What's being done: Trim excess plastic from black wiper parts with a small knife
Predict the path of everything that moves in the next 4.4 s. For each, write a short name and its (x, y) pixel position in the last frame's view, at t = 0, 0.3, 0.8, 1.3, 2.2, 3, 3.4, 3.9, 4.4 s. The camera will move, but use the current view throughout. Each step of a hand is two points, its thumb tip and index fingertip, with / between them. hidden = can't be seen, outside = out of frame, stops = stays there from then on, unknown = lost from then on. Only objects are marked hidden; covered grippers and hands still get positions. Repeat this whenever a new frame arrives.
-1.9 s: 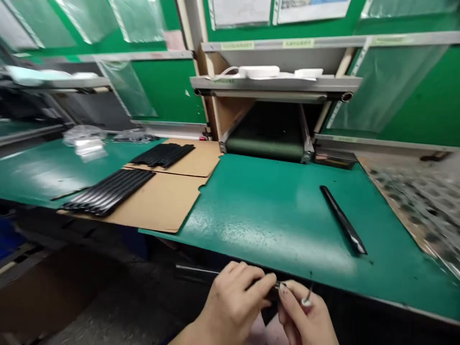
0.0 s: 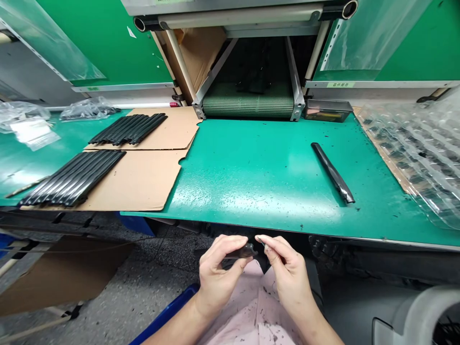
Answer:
black plastic wiper part: (231, 253) (226, 246) (212, 248) (249, 154) (224, 194) (225, 199) (225, 199) (232, 201) (224, 202)
small knife with pink handle: (270, 247) (263, 254) (268, 241) (309, 217) (252, 235) (262, 240) (262, 253) (265, 239) (266, 227)
left hand: (247, 257)/(246, 245) (235, 247)/(235, 243) (235, 252)/(241, 244) (233, 179)/(204, 152) (234, 182)/(234, 175) (234, 185)/(234, 177) (230, 181)/(233, 177) (223, 178)/(241, 188) (230, 184)/(231, 195)
right hand: (266, 249)/(256, 237) (259, 253)/(249, 240) (266, 241)/(255, 232) (288, 196)/(283, 195) (237, 240)/(246, 242) (229, 251)/(254, 250) (229, 269)/(252, 262) (253, 242)/(250, 236) (250, 222)/(252, 228)

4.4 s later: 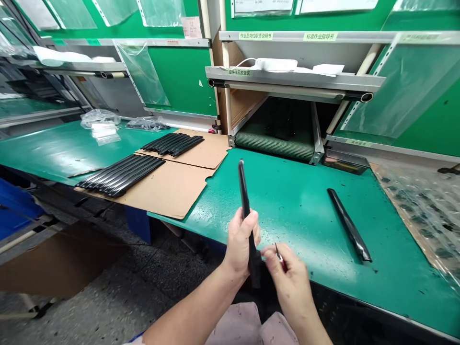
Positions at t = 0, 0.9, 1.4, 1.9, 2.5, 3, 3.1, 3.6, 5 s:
black plastic wiper part: (249, 225) (204, 234) (243, 215) (249, 228) (255, 229) (254, 232) (255, 233) (261, 242) (263, 255)
small knife with pink handle: (281, 261) (291, 246) (284, 253) (277, 261) (277, 273) (285, 273) (281, 275) (287, 248) (295, 244)
left hand: (257, 211)/(255, 221) (249, 222)/(246, 225) (250, 212)/(259, 214) (251, 203)/(258, 211) (259, 207)/(265, 218) (258, 208)/(263, 220) (260, 208)/(263, 220) (267, 212)/(270, 228) (272, 232)/(272, 249)
right hand: (267, 252)/(266, 258) (282, 237)/(284, 231) unknown

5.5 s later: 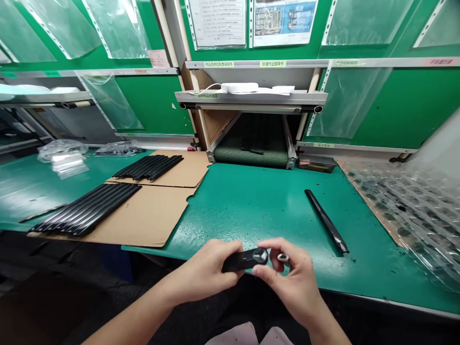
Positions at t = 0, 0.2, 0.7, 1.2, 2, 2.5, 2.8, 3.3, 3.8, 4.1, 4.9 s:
black plastic wiper part: (231, 263) (225, 248) (235, 245) (236, 248) (242, 267) (236, 263) (232, 225) (225, 226) (226, 232) (221, 228) (226, 232)
small knife with pink handle: (282, 258) (268, 253) (271, 272) (279, 268) (292, 253) (263, 256) (266, 265) (259, 279) (264, 276) (255, 284) (258, 275)
left hand: (236, 270)/(233, 268) (233, 250)/(232, 257) (249, 247)/(238, 259) (245, 249)/(239, 257) (255, 273)/(255, 266) (247, 270)/(246, 264) (231, 218)/(231, 210) (227, 208)/(234, 208) (233, 211)/(235, 213) (223, 210)/(231, 211) (228, 210)/(231, 216)
right hand: (256, 264)/(260, 246) (246, 283)/(260, 266) (247, 303)/(277, 285) (260, 285)/(278, 278) (255, 250)/(268, 251) (250, 250)/(255, 259) (247, 260)/(245, 263) (216, 287)/(236, 274) (215, 291)/(241, 282) (236, 285)/(234, 283) (244, 273)/(242, 263)

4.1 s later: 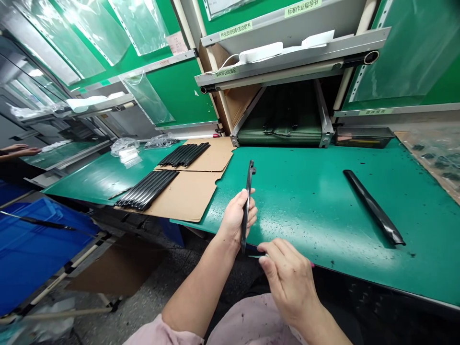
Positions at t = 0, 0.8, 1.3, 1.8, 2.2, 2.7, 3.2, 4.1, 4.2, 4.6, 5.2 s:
black plastic wiper part: (247, 207) (251, 210) (260, 229) (268, 231) (270, 232) (269, 242) (230, 205) (245, 220) (246, 219) (242, 204) (239, 207)
small knife with pink handle: (282, 261) (285, 253) (293, 217) (327, 205) (322, 215) (327, 229) (285, 245) (292, 248) (293, 250) (285, 260) (286, 248)
left hand: (247, 190)/(255, 191) (251, 190)/(255, 195) (262, 205)/(268, 210) (268, 219)/(275, 223) (269, 222)/(279, 227) (274, 233)/(281, 226) (228, 183)/(238, 194) (255, 196)/(257, 211) (254, 196)/(257, 210) (246, 192)/(251, 205) (243, 191)/(249, 205)
right hand: (262, 260)/(260, 257) (270, 249)/(268, 241) (283, 216)/(283, 207) (310, 197)/(315, 189) (309, 209)/(306, 201) (320, 194)/(310, 205) (276, 243)/(271, 250) (261, 244)/(276, 258) (262, 246)/(276, 260) (257, 256)/(277, 281) (267, 247)/(261, 235)

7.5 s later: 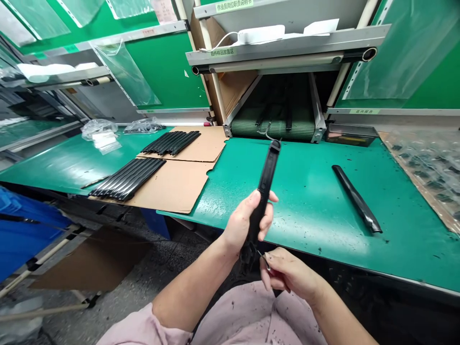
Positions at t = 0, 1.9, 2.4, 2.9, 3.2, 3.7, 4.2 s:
black plastic wiper part: (261, 203) hidden hidden (266, 228) (227, 200) (209, 220) (250, 214)
small knife with pink handle: (272, 270) (326, 206) (338, 208) (328, 205) (329, 218) (300, 225) (296, 214)
right hand: (266, 254)/(267, 288) (299, 193)/(303, 182) (305, 193)/(304, 186) (297, 197)/(296, 190) (304, 209)/(305, 201) (283, 216)/(281, 225) (278, 196)/(280, 197)

